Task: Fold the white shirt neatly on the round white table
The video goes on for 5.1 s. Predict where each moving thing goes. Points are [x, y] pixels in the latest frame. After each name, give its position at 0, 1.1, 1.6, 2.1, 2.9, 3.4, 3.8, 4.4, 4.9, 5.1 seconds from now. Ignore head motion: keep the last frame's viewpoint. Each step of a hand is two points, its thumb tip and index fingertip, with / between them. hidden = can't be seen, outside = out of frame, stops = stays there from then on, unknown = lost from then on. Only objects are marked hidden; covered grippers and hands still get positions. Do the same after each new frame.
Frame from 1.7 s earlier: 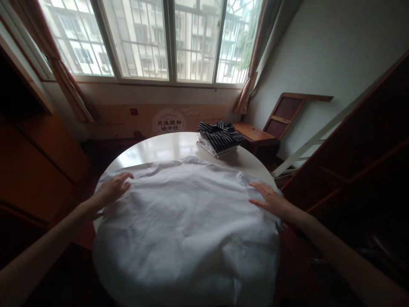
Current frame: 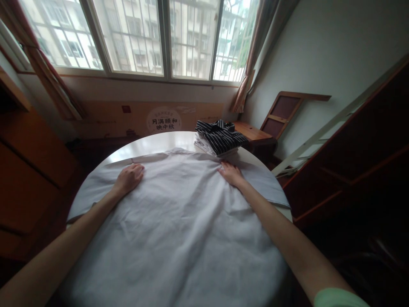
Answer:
white shirt: [179, 209] [180, 216] [185, 217] [189, 216] [185, 217] stops
left hand: [143, 172]/[145, 169] [95, 207]/[94, 203] [88, 171]/[77, 157] [127, 201]/[142, 184] [120, 202]/[117, 203] [110, 204]/[108, 198] [110, 205]/[111, 206] [108, 207]/[113, 204] [141, 192]/[140, 181] [139, 192]/[137, 181]
right hand: [219, 168]/[222, 163] [219, 169]/[221, 163] [219, 169]/[221, 163] [220, 169]/[220, 166] [258, 216]/[248, 204] unknown

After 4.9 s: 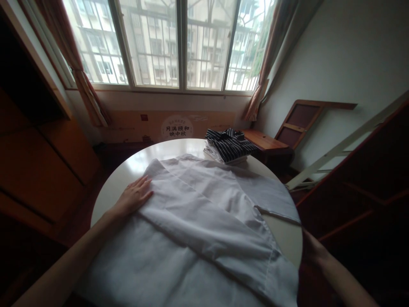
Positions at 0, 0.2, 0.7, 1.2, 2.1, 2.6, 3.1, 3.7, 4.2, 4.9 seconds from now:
left hand: [152, 192]/[152, 182] [151, 192]/[149, 182] [138, 178]/[149, 179] [120, 201]/[125, 194] [131, 196]/[132, 189] [95, 217]/[94, 225] [118, 237]/[107, 240] [100, 253]/[101, 249] [98, 256]/[93, 261] [93, 252]/[89, 264]

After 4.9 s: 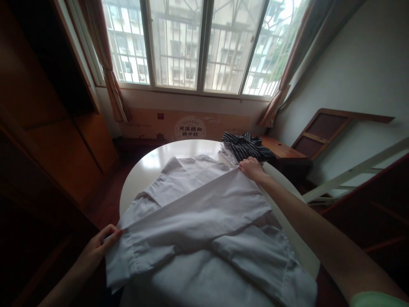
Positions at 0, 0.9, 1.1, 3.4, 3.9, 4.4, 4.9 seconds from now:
white shirt: [204, 220] [203, 222] [202, 223] [198, 215] [198, 215] [198, 215] [202, 214]
stack of folded clothes with striped top: [245, 149] [245, 149] [245, 149] [245, 149] [241, 148] [236, 147] [236, 147]
left hand: [122, 232]/[116, 242] [124, 236]/[119, 234] [123, 240]/[122, 240] [175, 184]/[171, 175] [175, 186]/[174, 178] [181, 184]/[181, 176] [193, 189]/[193, 178]
right hand: [240, 167]/[241, 169] [262, 217]/[257, 206] [263, 207]/[262, 205] [258, 164]/[265, 162] unknown

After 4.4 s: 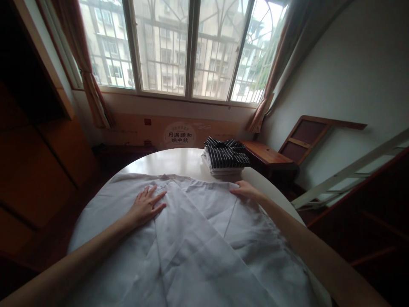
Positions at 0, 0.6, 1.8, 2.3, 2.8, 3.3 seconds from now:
white shirt: [187, 235] [191, 237] hidden [194, 226] stops
left hand: [165, 205]/[165, 193] [178, 212]/[179, 197] unknown
right hand: [230, 190]/[233, 190] [229, 210]/[228, 195] unknown

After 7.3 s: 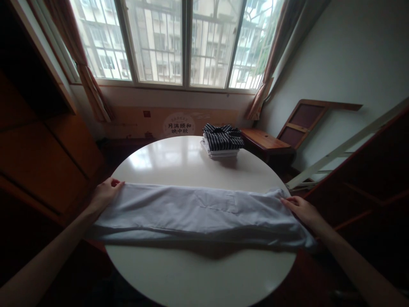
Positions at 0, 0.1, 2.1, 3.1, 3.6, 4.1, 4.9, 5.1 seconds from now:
left hand: [123, 183]/[119, 185] [124, 183]/[118, 186] [108, 206]/[103, 213] [108, 220]/[106, 216] [110, 241]/[110, 227] [103, 235]/[103, 235] [156, 199]/[156, 188] [138, 197]/[137, 186]
right hand: [281, 199]/[285, 203] [281, 198]/[284, 202] [289, 220]/[294, 229] [292, 216]/[293, 216] [295, 213]/[294, 215] [296, 212]/[300, 213] [221, 206]/[220, 192] [242, 202]/[242, 191]

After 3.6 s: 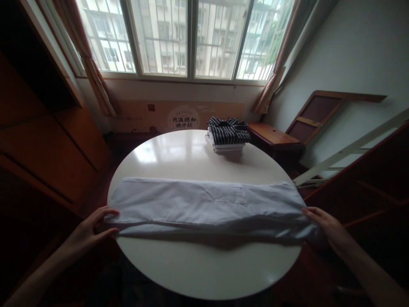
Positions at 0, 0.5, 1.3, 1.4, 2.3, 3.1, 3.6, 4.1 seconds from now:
white shirt: [208, 209] [206, 209] [207, 208] [207, 208] [205, 208] [207, 196] [210, 191] [207, 202]
left hand: [118, 228]/[118, 216] [112, 222]/[112, 222] [161, 191]/[161, 181] [144, 188]/[143, 178] [134, 182]/[129, 179] [133, 176]/[133, 169] [156, 192]/[150, 181] [152, 163]/[147, 158]
right hand: [301, 209]/[301, 211] [303, 208]/[307, 209] [225, 200]/[224, 186] [247, 196]/[247, 186] [208, 196]/[209, 181] [187, 186]/[193, 175] [189, 180]/[194, 170] [191, 187]/[191, 176]

